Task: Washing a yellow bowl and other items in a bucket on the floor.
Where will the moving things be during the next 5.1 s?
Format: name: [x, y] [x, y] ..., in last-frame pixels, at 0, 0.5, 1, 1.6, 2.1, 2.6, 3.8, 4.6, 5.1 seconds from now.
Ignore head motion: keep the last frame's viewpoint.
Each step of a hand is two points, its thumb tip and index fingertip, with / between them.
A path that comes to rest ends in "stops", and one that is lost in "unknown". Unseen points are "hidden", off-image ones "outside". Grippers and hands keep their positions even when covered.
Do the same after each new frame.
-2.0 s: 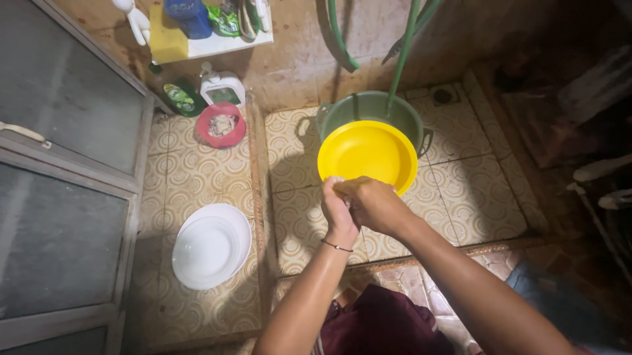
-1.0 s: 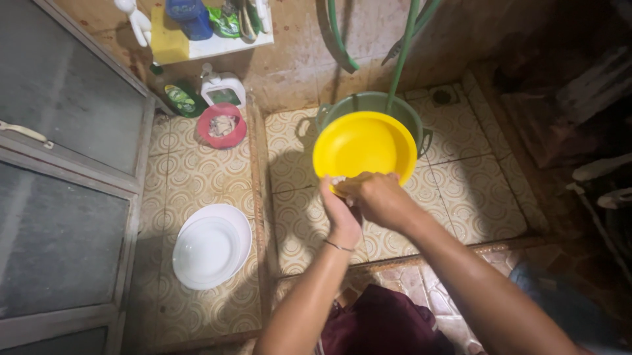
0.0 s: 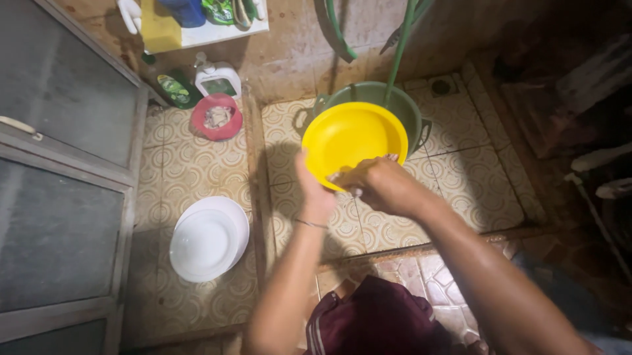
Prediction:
yellow plastic bowl: [354, 147] [358, 148] [350, 155] [368, 145] [355, 152] [361, 148] [356, 152] [353, 151] [362, 146]
soapy pinkish dishcloth: [350, 183] [345, 180] [356, 191] [345, 174] [355, 186] [361, 183] [361, 187] [364, 187] [362, 180]
left hand: [303, 150]/[322, 142] [319, 160]/[336, 157] [299, 139]/[317, 136] [326, 167]/[325, 154] [311, 147]/[329, 142] [303, 142]/[326, 133] [311, 149]/[329, 142] [304, 142]/[324, 138] [315, 153]/[333, 144]
right hand: [355, 191]/[336, 182] [354, 193]/[339, 182] [363, 199]/[348, 193] [355, 192]/[346, 185] [359, 198]/[345, 187] [370, 192]/[363, 186] [369, 196]/[354, 188] [366, 193]/[358, 189] [366, 188]/[355, 180]

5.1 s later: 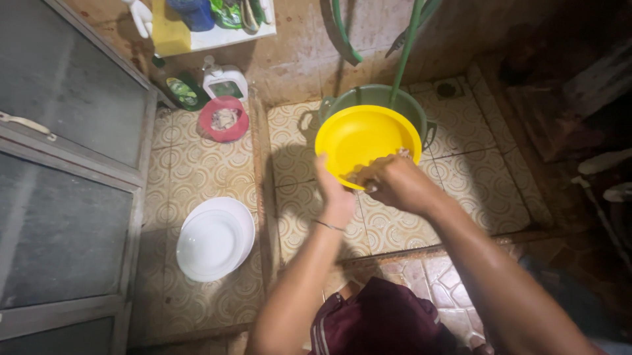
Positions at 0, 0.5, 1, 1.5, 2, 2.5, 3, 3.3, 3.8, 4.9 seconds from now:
yellow plastic bowl: [367, 148] [364, 147] [359, 151] [363, 149] [364, 156] [368, 141] [363, 151] [374, 139] [355, 149] [381, 141]
soapy pinkish dishcloth: [367, 182] [367, 183] [375, 186] [362, 185] [375, 189] [361, 175] [365, 187] [405, 151] [391, 150] [357, 157]
left hand: [321, 155]/[339, 146] [331, 159]/[340, 151] [308, 136]/[330, 132] [329, 167]/[341, 158] [317, 145]/[337, 140] [334, 160]/[343, 149] [317, 141]/[337, 136] [338, 164]/[354, 159] [305, 132]/[324, 129] [331, 161]/[345, 151]
right hand: [371, 190]/[361, 183] [370, 193]/[361, 183] [388, 193]/[369, 187] [368, 192]/[355, 185] [386, 195]/[372, 193] [365, 186]/[354, 177] [373, 193]/[359, 188] [365, 183]/[355, 178] [369, 194]/[354, 187] [364, 168]/[354, 146]

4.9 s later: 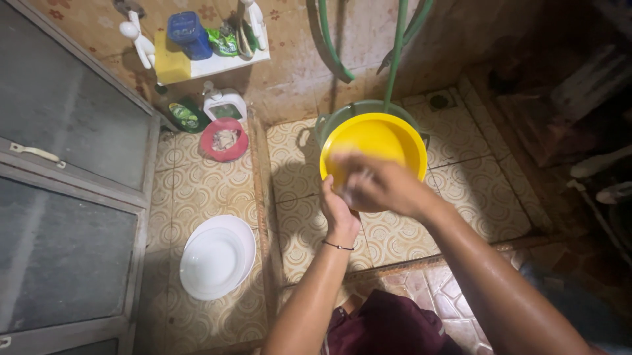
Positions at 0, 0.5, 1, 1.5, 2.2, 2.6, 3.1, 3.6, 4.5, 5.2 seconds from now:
yellow plastic bowl: [374, 156] [382, 163] [357, 165] [355, 164] [373, 165] [357, 168] [359, 166] [369, 164] [376, 156] [353, 155]
soapy pinkish dishcloth: [351, 173] [334, 163] [351, 113] [377, 152] [333, 169] [356, 145] [364, 173] [336, 178] [359, 178] [361, 136]
left hand: [327, 177]/[340, 167] [326, 180]/[342, 166] [320, 181]/[315, 166] [312, 174]/[311, 161] [326, 176]/[337, 171] [316, 179]/[325, 172] [313, 170]/[322, 160] [320, 171]/[330, 163] [317, 167]/[332, 157] [299, 168]/[316, 153]
right hand: [357, 183]/[347, 162] [338, 185]/[329, 166] [358, 137]/[348, 110] [376, 176]/[378, 150] [334, 191]/[326, 172] [353, 157]/[354, 144] [371, 203]/[356, 182] [344, 197]/[326, 173] [373, 205]/[349, 189] [387, 152]/[372, 140]

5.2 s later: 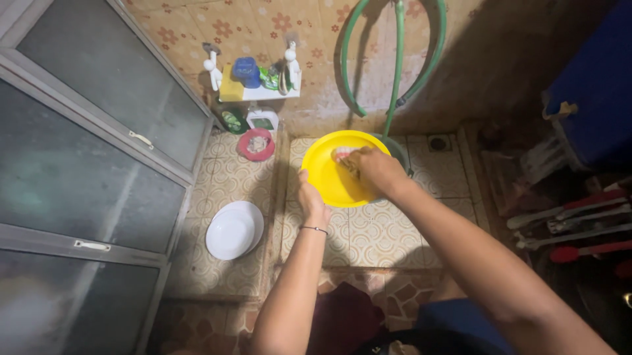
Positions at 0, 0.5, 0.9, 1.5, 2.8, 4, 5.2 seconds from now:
yellow plastic bowl: [343, 170] [347, 168] [354, 172] [347, 177] [353, 155] [335, 182] [335, 198]
soapy pinkish dishcloth: [346, 158] [328, 183] [322, 170] [337, 187] [400, 127] [334, 149] [308, 161]
left hand: [302, 170]/[317, 163] [303, 171]/[318, 164] [308, 176]/[318, 172] [304, 177]/[313, 171] [332, 172]/[335, 164] [303, 171]/[323, 166] [302, 172]/[318, 170]
right hand: [360, 172]/[353, 162] [333, 203]/[323, 184] [325, 189]/[319, 181] [347, 203]/[335, 191] [412, 116]/[400, 109] [323, 161]/[331, 142] [304, 171]/[302, 156]

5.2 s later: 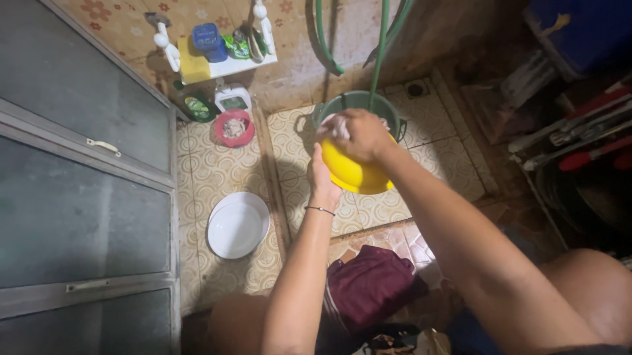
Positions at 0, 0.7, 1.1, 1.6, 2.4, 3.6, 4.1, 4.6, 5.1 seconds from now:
yellow plastic bowl: [358, 163] [344, 152] [360, 165] [370, 171] [352, 163] [344, 167] [349, 159] [354, 147] [351, 172]
soapy pinkish dishcloth: [335, 128] [350, 162] [358, 119] [330, 174] [369, 137] [357, 144] [393, 141] [347, 155] [352, 124]
left hand: [317, 145]/[332, 139] [302, 155]/[319, 145] [313, 151]/[331, 143] [318, 163]/[331, 156] [307, 154]/[323, 147] [305, 150]/[325, 144] [307, 151]/[325, 143] [307, 159]/[324, 150] [308, 165]/[325, 156]
right hand: [334, 140]/[326, 124] [363, 177]/[349, 157] [354, 126]/[349, 118] [333, 195]/[319, 180] [367, 147]/[365, 132] [351, 159]/[355, 135] [389, 142]/[389, 134] [333, 180]/[328, 156] [340, 129]/[345, 127]

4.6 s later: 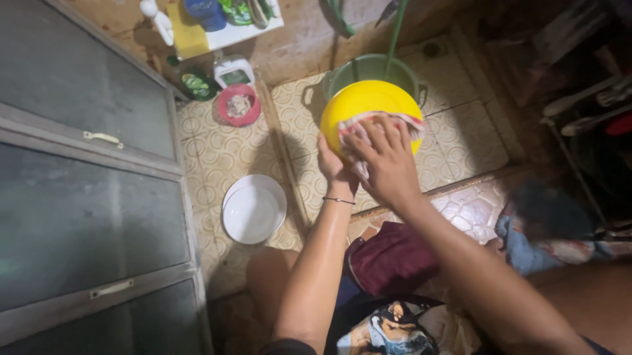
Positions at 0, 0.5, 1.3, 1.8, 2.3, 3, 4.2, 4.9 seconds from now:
yellow plastic bowl: [371, 120] [369, 149] [365, 144] [378, 169] [361, 140] [364, 168] [347, 156] [367, 160]
soapy pinkish dishcloth: [370, 133] [372, 95] [425, 117] [409, 113] [421, 118] [391, 121] [355, 159] [326, 163]
left hand: [319, 136]/[338, 126] [322, 143]/[340, 132] [303, 145]/[329, 131] [340, 135]/[353, 138] [312, 157]/[326, 143] [317, 145]/[329, 147] [310, 161]/[330, 169] [314, 172]/[325, 148]
right hand: [354, 162]/[349, 136] [358, 102]/[363, 99] [412, 115]/[407, 105] [397, 120]/[390, 112] [409, 124]/[411, 110] [382, 133]/[383, 121] [357, 171]/[343, 140] [325, 181]/[315, 157]

